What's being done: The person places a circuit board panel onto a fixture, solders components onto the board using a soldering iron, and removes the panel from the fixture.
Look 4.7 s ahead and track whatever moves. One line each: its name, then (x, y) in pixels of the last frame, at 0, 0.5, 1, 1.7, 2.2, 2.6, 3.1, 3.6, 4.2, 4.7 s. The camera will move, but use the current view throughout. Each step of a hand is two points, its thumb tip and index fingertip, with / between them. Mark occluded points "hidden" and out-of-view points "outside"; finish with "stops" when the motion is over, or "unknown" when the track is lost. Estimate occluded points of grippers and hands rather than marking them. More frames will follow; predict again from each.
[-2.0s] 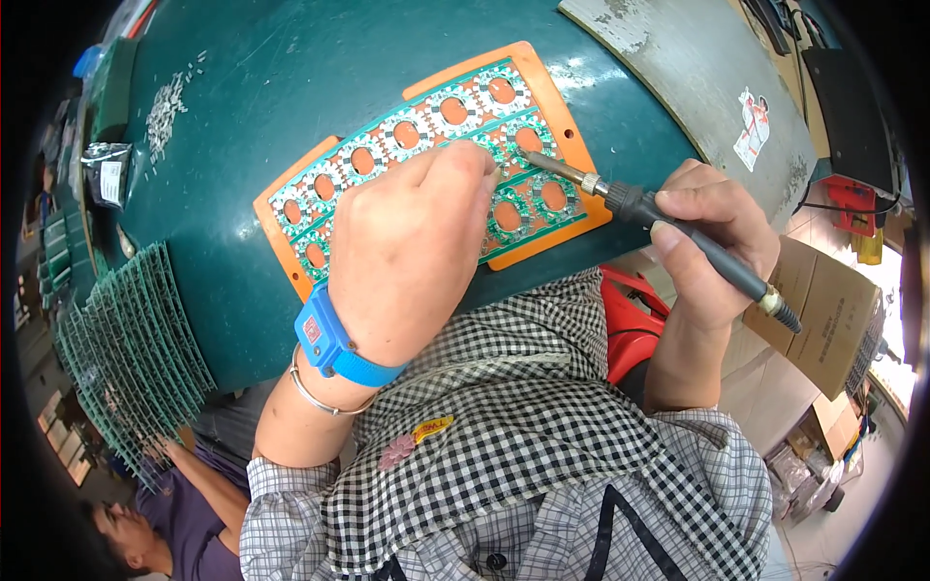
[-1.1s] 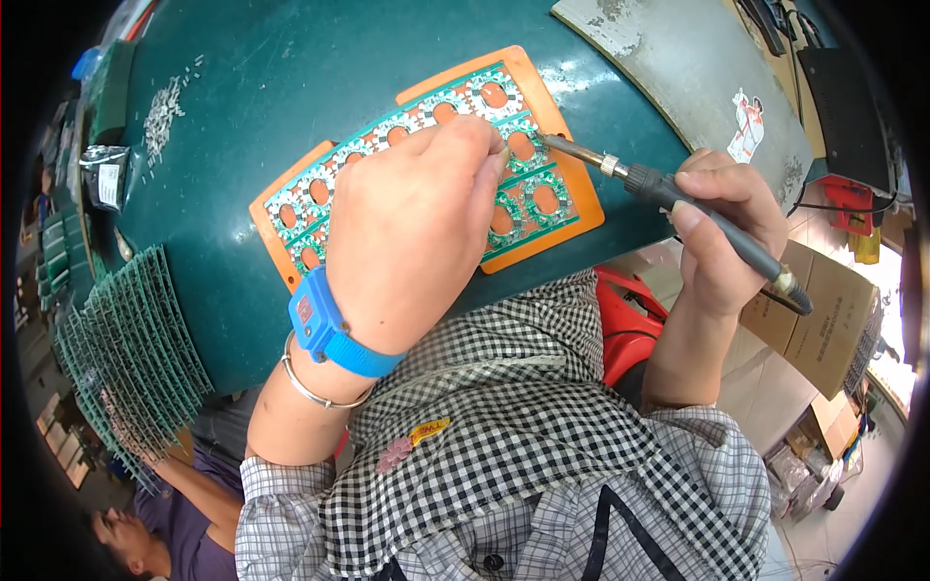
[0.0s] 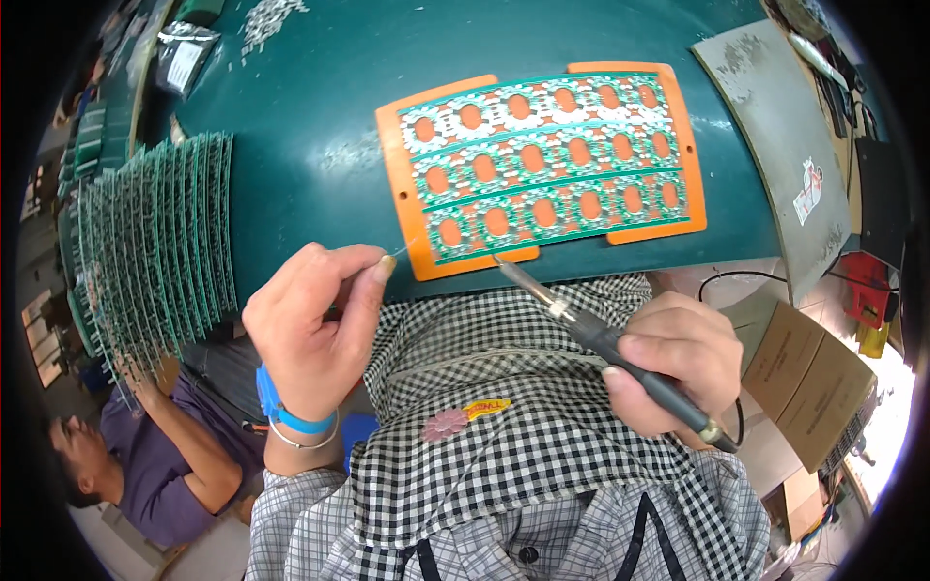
soldering iron: (610, 344) (565, 316) (598, 316) (590, 305) (612, 308) (612, 309) (649, 300) (634, 294) (650, 300) (675, 295)
thin solder wire: (397, 254) (443, 239) (446, 258) (467, 230) (487, 235) (491, 232) (488, 234) (511, 217) (538, 224) (537, 216)
left hand: (376, 263)/(374, 259) (424, 249)/(419, 243) (427, 270)/(420, 266) (442, 232)/(442, 227) (464, 241)/(469, 229) (466, 237)/(471, 226) (474, 239)/(468, 232) (487, 225)/(488, 216) (514, 234)/(523, 222) (508, 229)/(510, 222)
right hand: (605, 366)/(630, 343) (556, 327)/(572, 308) (595, 333)/(618, 310) (582, 319)/(599, 297) (614, 318)/(635, 297) (609, 319)/(626, 299) (652, 313)/(671, 288) (631, 305)/(648, 285) (649, 316)/(668, 295) (675, 310)/(694, 282)

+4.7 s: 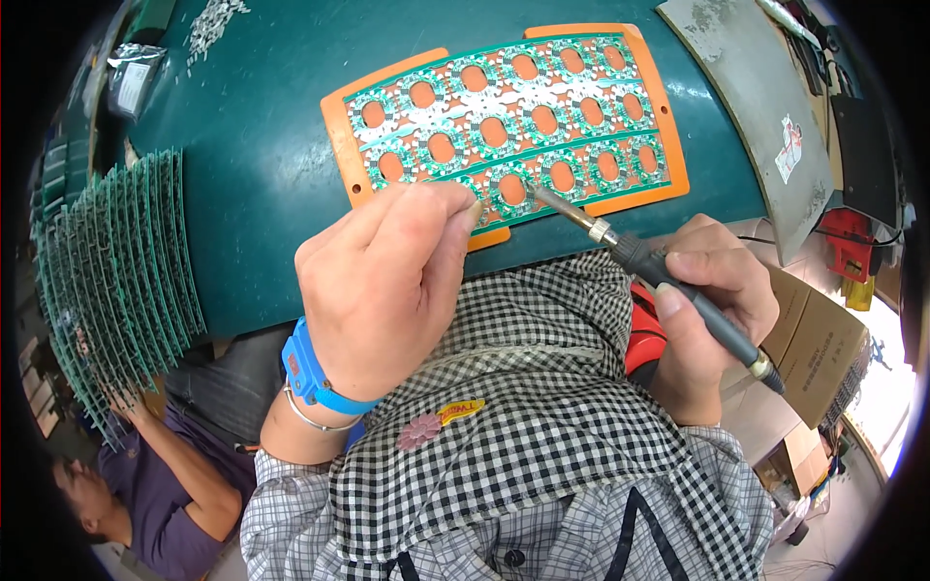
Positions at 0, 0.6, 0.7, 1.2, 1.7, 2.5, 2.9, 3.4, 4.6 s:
soldering iron: (657, 272) (669, 271) (671, 269) (649, 261) (668, 264) (678, 269) (702, 263) (690, 251) (733, 252)
thin solder wire: (490, 199) (460, 223) (490, 221) (504, 191) (536, 197) (535, 200) (533, 204) (553, 176) (586, 165)
left hand: (460, 217)/(459, 208) (443, 231)/(437, 225) (451, 228)/(451, 222) (478, 204)/(478, 198) (504, 207)/(514, 194) (505, 212)/(509, 206) (507, 224)/(507, 209) (529, 189)/(530, 179) (565, 172)/(562, 169)
right hand: (658, 288)/(676, 256) (667, 291)/(688, 262) (678, 287)/(698, 261) (651, 280)/(670, 251) (673, 280)/(689, 253) (680, 282)/(697, 255) (705, 279)/(721, 250) (692, 266)/(705, 239) (737, 267)/(749, 241)

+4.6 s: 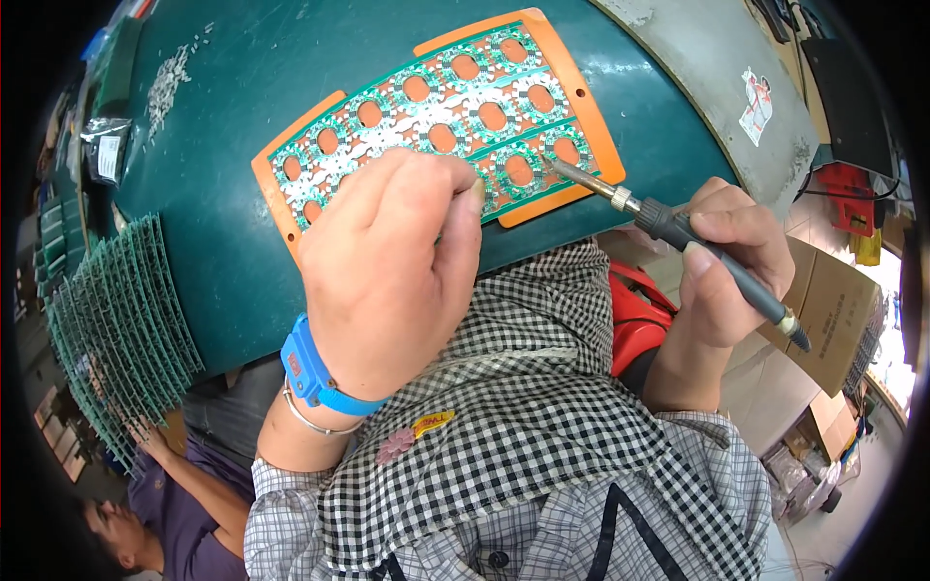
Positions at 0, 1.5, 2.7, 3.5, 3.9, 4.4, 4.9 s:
soldering iron: (683, 238) (710, 234) (708, 213) (716, 252) (662, 246) (773, 208) outside
green circuit board panel: (426, 144) (426, 144) (426, 144) (428, 143) (428, 143) (441, 133) (470, 126)
thin solder wire: (488, 177) (541, 179) (558, 168) hidden hidden hidden hidden
left hand: (469, 188)/(460, 188) (514, 192)/(519, 193) (521, 182)/(529, 173) (426, 268)/(381, 103) (434, 268)/(380, 103) (428, 269)/(356, 91) (437, 241)/(428, 74)
right hand: (690, 255)/(702, 223) (718, 251)/(731, 221) (713, 228)/(720, 200) (726, 272)/(740, 237) (654, 249)/(669, 226) (774, 227)/(801, 206) unknown

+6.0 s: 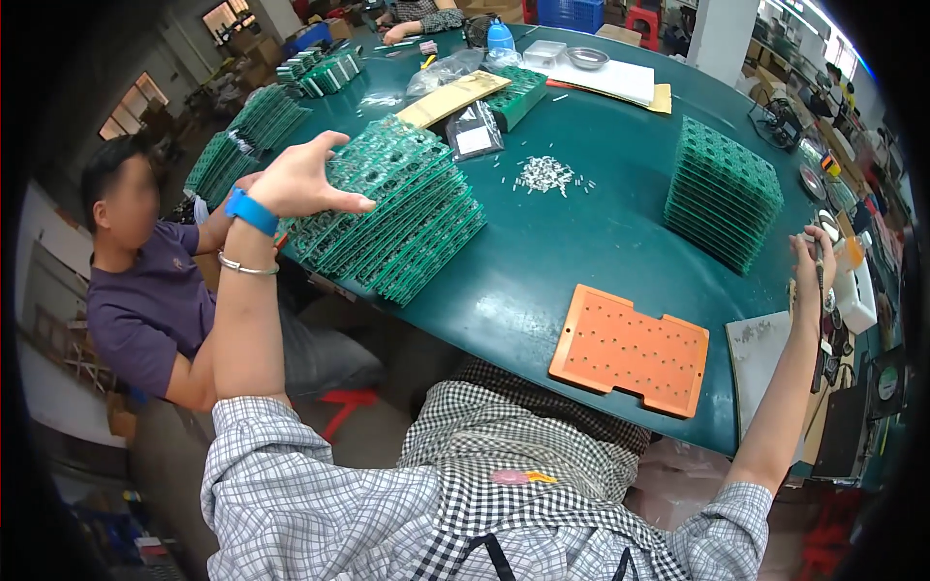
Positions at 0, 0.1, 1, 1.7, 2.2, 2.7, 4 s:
soldering iron: (817, 261) (818, 264) (821, 266) (793, 215) (825, 248) (719, 357) (769, 447)
green circuit board panel: (731, 160) (731, 160) (731, 160) (731, 160) (743, 160) (626, 353) (629, 356)
right hand: (801, 234)/(804, 227) (801, 238)/(805, 230) (801, 234)/(811, 230) (777, 198)/(786, 199) (798, 228)/(815, 218) (701, 358)/(709, 353) (766, 421)/(788, 412)

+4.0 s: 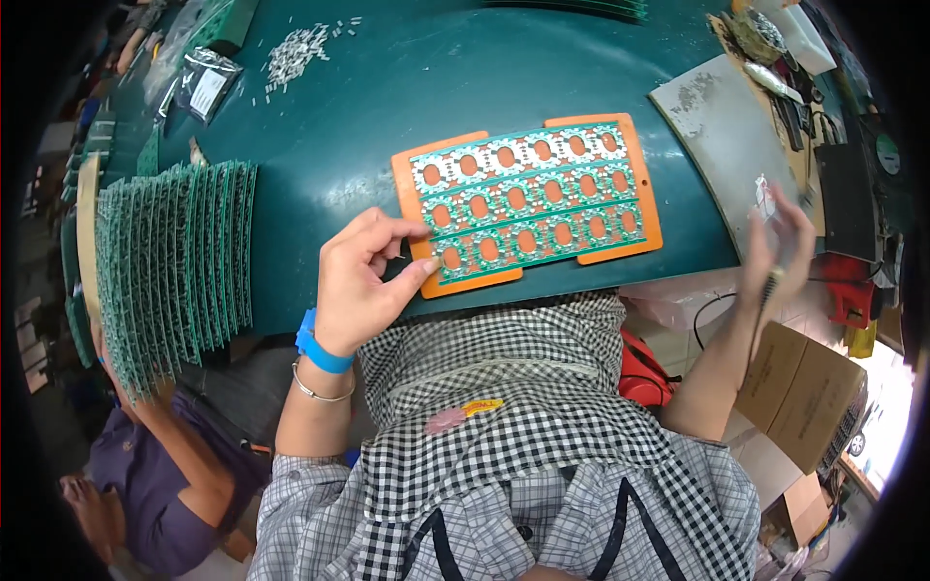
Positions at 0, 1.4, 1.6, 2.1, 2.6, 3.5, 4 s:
soldering iron: (775, 244) (713, 183) (716, 185) (798, 254) (793, 320) (548, 258) (530, 241)
gray metal plate: (727, 153) (526, 199) (525, 201) (617, 202) (750, 193) (745, 181) (745, 181)
thin solder wire: hidden hidden hidden hidden (367, 213) (406, 185) (420, 190)
left hand: (429, 262)/(425, 232) (389, 218)/(379, 182) (388, 221)/(377, 183) (440, 228)/(437, 152) (349, 232)/(305, 174) (390, 196)/(385, 196) (403, 200)/(400, 196)
right hand: (757, 209)/(784, 195) (670, 180)/(690, 166) (673, 186)/(693, 175) (771, 247)/(792, 234) (792, 285)/(804, 282) (537, 276)/(544, 231) (525, 251)/(525, 213)

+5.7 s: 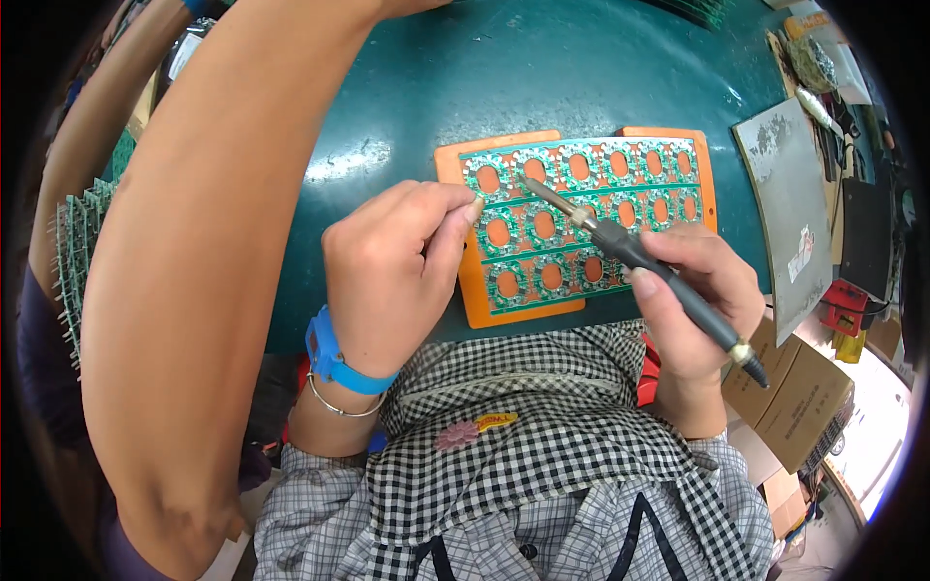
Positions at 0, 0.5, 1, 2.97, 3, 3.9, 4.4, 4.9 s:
soldering iron: (642, 266) (636, 268) (677, 260) (670, 258) (665, 258) (676, 257) (710, 254) (673, 259)
thin solder wire: (490, 195) (515, 191) (517, 193) (520, 180) (519, 178) (552, 180) (546, 184) (540, 184)
left hand: (469, 202)/(465, 197) (491, 197)/(492, 185) (489, 203)/(489, 196) (494, 191)/(489, 185) (497, 187)/(493, 180) (524, 187)/(527, 176) (517, 189)/(510, 186) (513, 200)/(511, 193)
right hand: (632, 275)/(647, 235) (631, 277)/(642, 244) (673, 271)/(687, 234) (666, 265)/(683, 235) (664, 264)/(680, 235) (675, 265)/(688, 237) (711, 269)/(725, 238) (669, 268)/(680, 236)

